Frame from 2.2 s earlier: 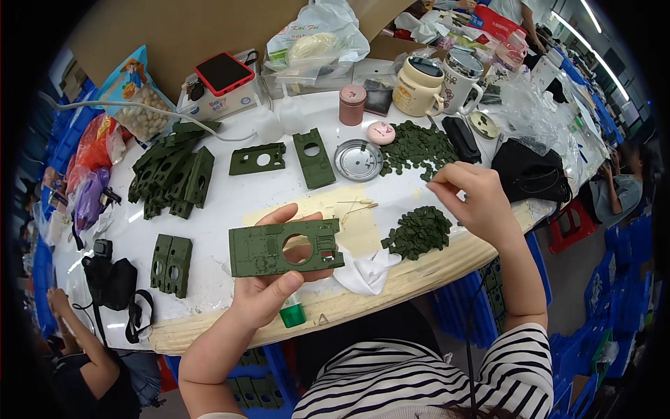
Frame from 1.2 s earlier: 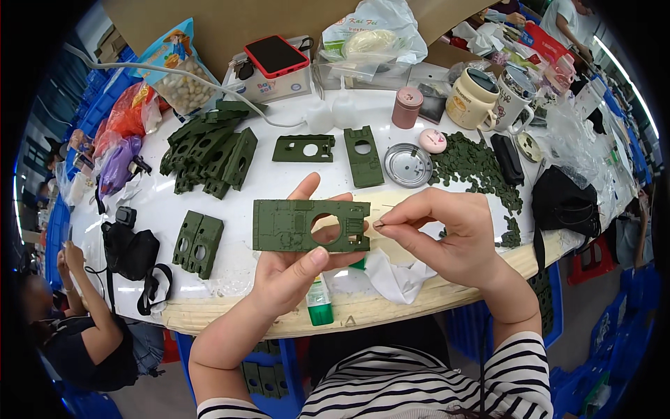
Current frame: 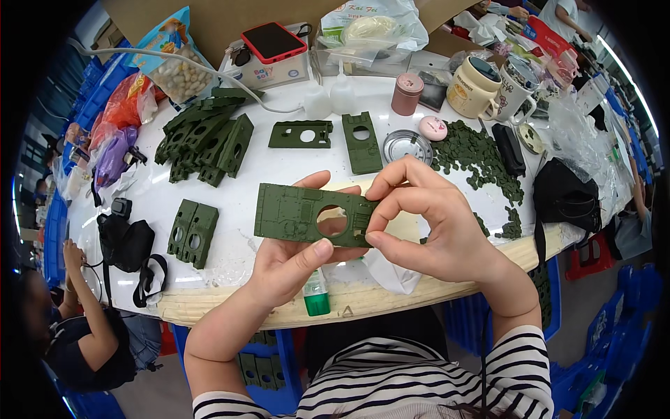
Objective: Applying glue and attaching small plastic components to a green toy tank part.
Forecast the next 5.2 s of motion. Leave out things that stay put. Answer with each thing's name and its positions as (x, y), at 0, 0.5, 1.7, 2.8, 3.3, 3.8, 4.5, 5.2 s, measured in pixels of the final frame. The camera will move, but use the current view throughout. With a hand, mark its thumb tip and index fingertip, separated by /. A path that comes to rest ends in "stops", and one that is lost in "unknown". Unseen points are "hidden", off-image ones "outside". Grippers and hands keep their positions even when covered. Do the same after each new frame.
green toy tank hull: (316, 216) (318, 217) (318, 218) (251, 213) (255, 207) stops
green toy tank hull: (200, 236) (200, 236) (200, 236) (200, 236) (200, 236) (200, 232) (394, 196) (335, 191)
small green plastic hatch: (364, 235) (363, 234) (359, 251) hidden hidden hidden hidden hidden
left hand: (329, 238)/(322, 171) (331, 241)/(325, 174) (324, 242)/(327, 175) (250, 219)/(247, 215) (248, 210)/(238, 192) (205, 248)/(188, 249) (348, 233)/(264, 124) (307, 224)/(309, 161)
right hand: (380, 242)/(384, 234) (380, 241)/(385, 233) (388, 224)/(407, 215) (404, 194)/(418, 196) (399, 198)/(414, 197) (398, 199)/(412, 197) (382, 227)/(397, 160) (451, 175)/(452, 169)

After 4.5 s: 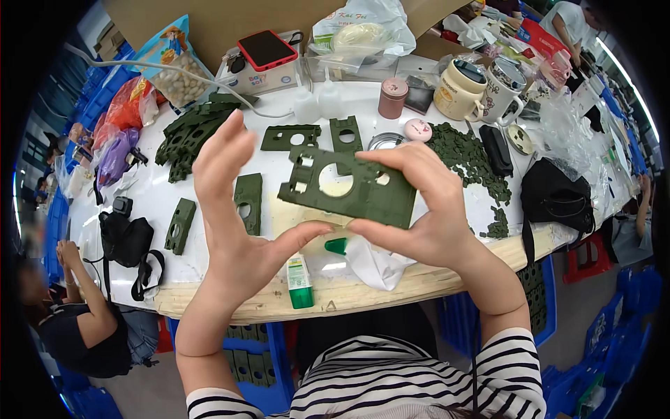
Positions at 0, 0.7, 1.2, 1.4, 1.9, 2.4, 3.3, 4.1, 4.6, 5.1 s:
green toy tank hull: (348, 186) (298, 187) (296, 188) (301, 187) (308, 191) (312, 196) (317, 212) (324, 220) (328, 224) (328, 226)
small green plastic cover: hidden (426, 174) (400, 144) (377, 172) (370, 182) (368, 185) (368, 186) (358, 205) stops
left hand: (325, 227)/(246, 129) (288, 218)/(295, 163) (296, 214)/(301, 159) (305, 215)/(303, 158) (313, 227)/(303, 163) (319, 231)/(307, 167) (335, 248)/(309, 192) (343, 252)/(316, 206) (346, 254)/(322, 210) unknown
right hand: (357, 222)/(369, 159) (436, 177)/(438, 171) (408, 150)/(411, 145) (382, 177)/(374, 164) (379, 184)/(368, 175) (380, 186)/(365, 175) (378, 194)/(375, 180) (371, 210)/(371, 204) (368, 215)/(372, 208) (368, 215)/(372, 208)

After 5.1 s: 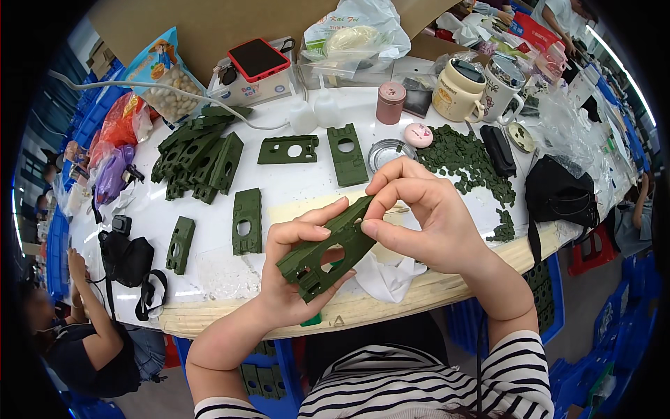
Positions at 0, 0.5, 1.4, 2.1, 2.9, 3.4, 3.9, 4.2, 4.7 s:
green toy tank hull: (332, 249) (331, 251) (319, 239) (344, 259) (347, 253) (353, 254) (358, 255) (359, 255) (361, 261)
small green plastic hatch: hidden hidden hidden (387, 191) (384, 198) (386, 198) (377, 210) (371, 221) (360, 240)
right hand: (372, 230)/(376, 222) (371, 229)/(379, 222) (419, 250)/(418, 243) (396, 195)/(386, 186) (392, 204)/(384, 190) (396, 202)/(389, 192) (386, 214)/(376, 198) (382, 223)/(375, 213) (374, 247)/(373, 239)

